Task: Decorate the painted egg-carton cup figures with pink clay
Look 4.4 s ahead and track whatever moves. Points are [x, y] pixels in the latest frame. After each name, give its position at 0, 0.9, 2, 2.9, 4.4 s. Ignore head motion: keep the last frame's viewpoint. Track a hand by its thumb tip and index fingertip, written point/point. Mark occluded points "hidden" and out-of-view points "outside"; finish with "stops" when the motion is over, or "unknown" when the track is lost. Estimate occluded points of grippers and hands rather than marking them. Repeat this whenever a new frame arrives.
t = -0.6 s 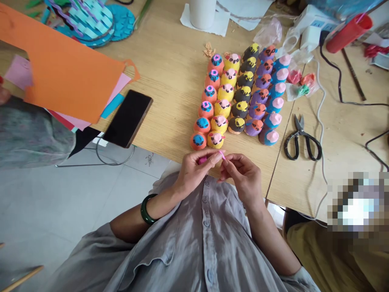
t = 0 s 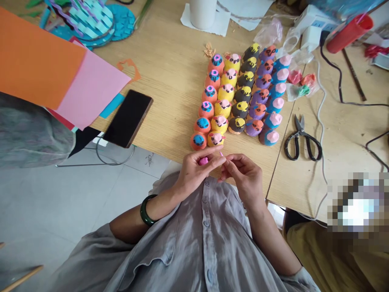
lump of bright pink clay: [204, 161] [183, 140] [180, 129] [179, 129] [190, 139]
small piece of pink clay: [222, 156] [223, 137] [207, 123] [206, 124] [213, 134]
left hand: [224, 157]/[224, 150] [207, 131]/[210, 122] [203, 123]/[211, 112] [203, 124]/[208, 121] [211, 134]/[213, 137]
right hand: [223, 160]/[225, 162] [223, 140]/[223, 141] [210, 121]/[210, 128] [209, 121]/[210, 120] [213, 135]/[204, 121]

